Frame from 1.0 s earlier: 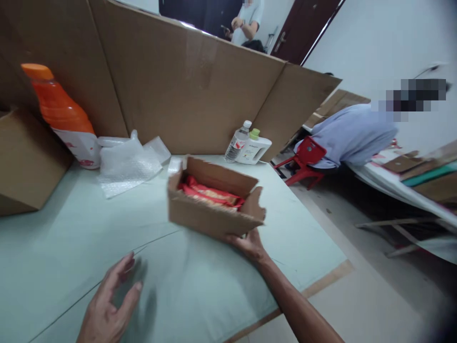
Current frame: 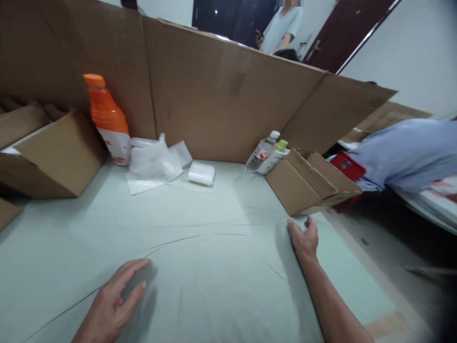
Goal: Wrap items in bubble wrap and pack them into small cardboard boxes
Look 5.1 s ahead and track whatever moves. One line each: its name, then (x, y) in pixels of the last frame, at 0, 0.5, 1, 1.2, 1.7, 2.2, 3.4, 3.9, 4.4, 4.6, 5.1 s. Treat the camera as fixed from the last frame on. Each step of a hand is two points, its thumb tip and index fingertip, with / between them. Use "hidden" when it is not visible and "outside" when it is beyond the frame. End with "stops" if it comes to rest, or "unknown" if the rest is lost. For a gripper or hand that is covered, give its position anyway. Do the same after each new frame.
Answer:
cardboard box with a white carton: (54, 157) (54, 157) (54, 157) (54, 157) (39, 150) (81, 197) (143, 190) (137, 188) stops
small roll of bubble wrap: (201, 173) (199, 172) (177, 167) (175, 167) (177, 166) (177, 166) hidden hidden (215, 222) (203, 249) (167, 267)
left hand: (145, 278)/(148, 262) (125, 237)/(133, 229) (124, 236)/(135, 227) (124, 237)/(135, 228) (94, 230)/(99, 217) (4, 274)/outside (117, 220)/(105, 212) (122, 226)/(107, 215) (104, 243)/(83, 224) (144, 276)/(138, 244) (150, 284)/(149, 258)
right hand: (287, 220)/(297, 215) (209, 189)/(208, 176) (179, 179)/(181, 171) (175, 173)/(175, 167) (20, 159)/(16, 145) (122, 193)/(116, 197) (190, 189)/(184, 186) unknown

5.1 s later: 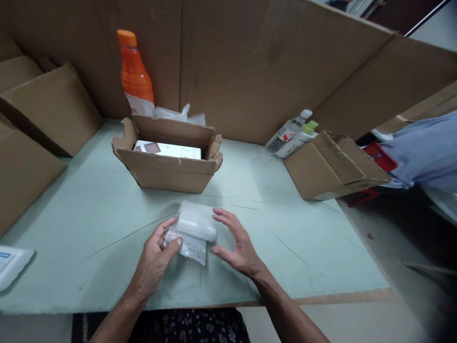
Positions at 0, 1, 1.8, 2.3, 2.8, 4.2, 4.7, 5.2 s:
small roll of bubble wrap: (194, 225) (216, 215) (254, 167) (219, 139) stops
long bubble wrap strip: (186, 247) (182, 262) (195, 245) (196, 244) (200, 239) (206, 230) (209, 231) (208, 236)
left hand: (181, 235)/(176, 218) (167, 261)/(171, 247) (167, 265)/(171, 255) (168, 265)/(170, 259) (169, 276)/(179, 266) (184, 254)/(192, 236) (190, 240)/(194, 228) (190, 243)/(197, 231)
right hand: (212, 242)/(212, 216) (214, 231)/(214, 213) (247, 170)/(247, 174) (240, 152)/(240, 155) (221, 209)/(216, 207) (207, 260)/(200, 253) (210, 264)/(207, 253) (218, 256)/(214, 246)

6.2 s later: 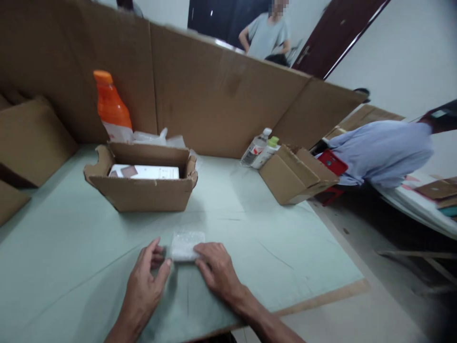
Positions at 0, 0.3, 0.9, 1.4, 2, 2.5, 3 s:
long bubble wrap strip: (187, 246) (175, 270) (175, 265) (199, 188) (185, 164) (187, 173) (183, 176)
left hand: (168, 257)/(161, 241) (170, 272)/(163, 250) (170, 267)/(166, 257) (143, 228)/(141, 216) (146, 226)/(149, 219) stops
right hand: (198, 262)/(191, 253) (187, 274)/(181, 265) (185, 275)/(182, 256) (207, 191)/(205, 180) (185, 153)/(185, 156) (184, 165)/(184, 171) (186, 175)/(185, 179)

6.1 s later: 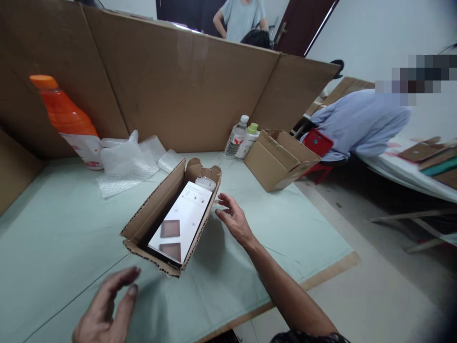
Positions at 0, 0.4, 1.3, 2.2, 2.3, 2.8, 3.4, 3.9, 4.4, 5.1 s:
cardboard box with a white carton: (175, 219) (196, 222) (217, 214) (330, 212) (328, 212) (309, 205) stops
cardboard box with purple-and-white packs: outside outside outside outside outside outside outside outside outside (65, 212)
right hand: (216, 208)/(218, 193) (208, 276)/(217, 233) (224, 261)/(275, 233) (333, 239)/(387, 222) (334, 239)/(385, 222) (254, 262)/(251, 249) (102, 256)/(87, 255) outside (23, 222)/(18, 230) (139, 229)/(133, 207)

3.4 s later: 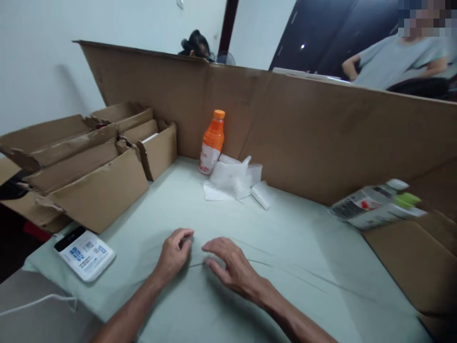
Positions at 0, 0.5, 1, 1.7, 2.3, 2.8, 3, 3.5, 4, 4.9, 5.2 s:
cardboard box with purple-and-white packs: (93, 188) (92, 183) (148, 199) (202, 207) (223, 191) (225, 194) stops
small roll of bubble wrap: (262, 195) (262, 195) (262, 195) (262, 195) (265, 198) (272, 243) (242, 273) (233, 272) (200, 291) (221, 278) (215, 279)
left hand: (189, 239)/(194, 233) (190, 243)/(198, 234) (167, 267)/(170, 252) (183, 227)/(164, 209) (204, 219)/(188, 201) (202, 217)/(186, 200) (195, 219)/(177, 203) (219, 292)/(216, 278) (180, 276)/(167, 253) (195, 269)/(202, 262) (192, 222)/(182, 203)
right hand: (208, 259)/(199, 249) (137, 161)/(127, 153) (192, 208)/(187, 211) (233, 251)/(233, 227) (263, 214)/(262, 202) (274, 260)/(271, 257) (253, 291)/(249, 279) (254, 270)/(253, 270) (234, 269)/(233, 257) (246, 285)/(242, 276) (254, 244)/(253, 226)

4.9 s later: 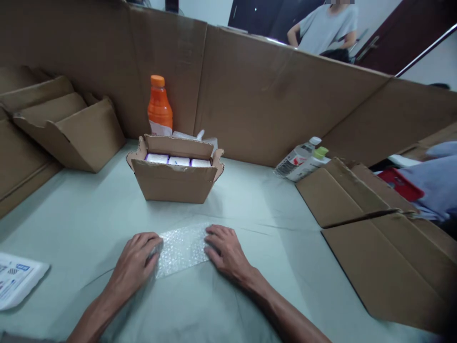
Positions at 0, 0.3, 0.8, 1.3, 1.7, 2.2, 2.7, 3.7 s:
cardboard box with purple-and-white packs: (176, 170) (176, 170) (200, 175) (204, 176) stops
small roll of bubble wrap: (182, 249) (176, 252) (176, 252) (173, 250) (174, 249) (182, 212) (200, 159) (208, 166)
left hand: (155, 248)/(163, 241) (143, 206)/(131, 189) (173, 198)/(164, 183) (164, 254)/(170, 249) (136, 254)/(130, 244) (136, 224)/(119, 195) (170, 152)/(173, 156) (184, 154)/(178, 160)
right hand: (206, 247)/(202, 241) (211, 211)/(210, 195) (219, 204)/(220, 195) (184, 262)/(176, 249) (219, 239)/(219, 228) (227, 211)/(223, 186) (234, 164)/(226, 166) (240, 157)/(232, 160)

